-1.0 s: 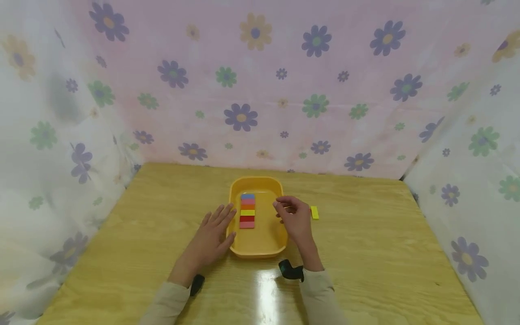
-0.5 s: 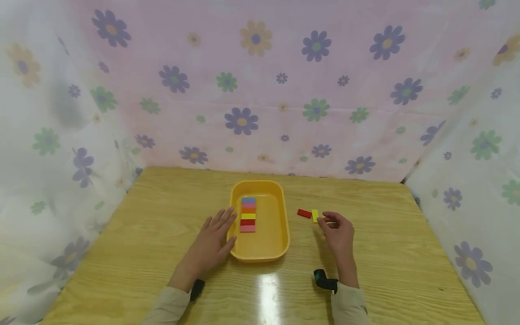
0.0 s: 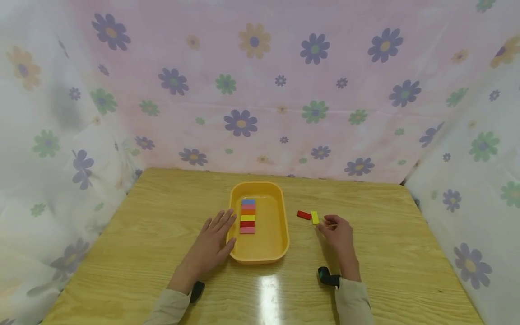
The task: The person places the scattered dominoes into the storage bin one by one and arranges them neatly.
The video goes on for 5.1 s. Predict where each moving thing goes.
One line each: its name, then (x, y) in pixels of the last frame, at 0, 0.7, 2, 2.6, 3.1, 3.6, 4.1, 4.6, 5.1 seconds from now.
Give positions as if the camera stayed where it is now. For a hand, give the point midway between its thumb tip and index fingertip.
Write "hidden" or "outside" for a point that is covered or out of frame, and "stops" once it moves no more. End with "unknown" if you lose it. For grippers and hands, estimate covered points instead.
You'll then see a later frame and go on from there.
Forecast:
yellow domino: (315, 218) (315, 215) (315, 220) (308, 224) (304, 225) (299, 224) (292, 224) (268, 224) (255, 223)
right hand: (316, 222) (310, 217) (309, 221) (303, 225) (299, 225) (297, 223) (291, 223) (268, 224) (256, 219)

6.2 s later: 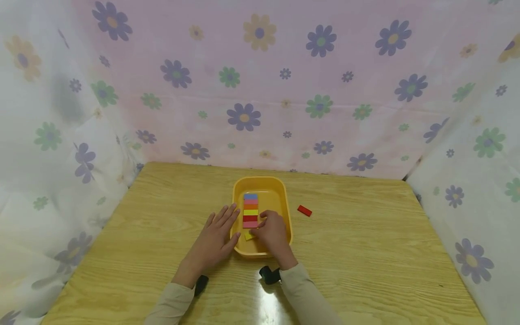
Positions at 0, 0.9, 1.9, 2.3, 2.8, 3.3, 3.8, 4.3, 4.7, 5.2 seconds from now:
right hand: (249, 225) (249, 225) (249, 215) (257, 204) (287, 210) (301, 220) (304, 220) (305, 213) (303, 210) (300, 212)

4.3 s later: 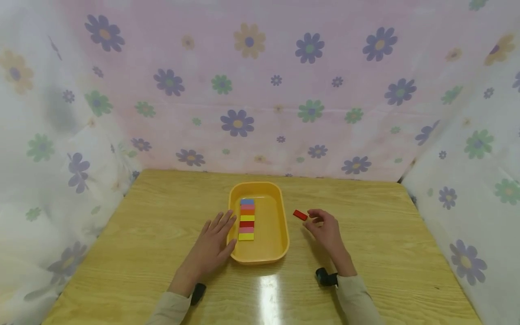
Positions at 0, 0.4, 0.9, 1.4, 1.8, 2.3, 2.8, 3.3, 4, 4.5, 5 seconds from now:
red domino: (301, 215) (300, 215) (300, 215) (299, 215) (298, 217) (295, 221) (295, 223) (296, 229) (296, 231) (280, 231) (261, 222)
right hand: (300, 218) (298, 215) (295, 217) (293, 217) (293, 220) (291, 222) (289, 225) (289, 230) (296, 229) (280, 227) (262, 218)

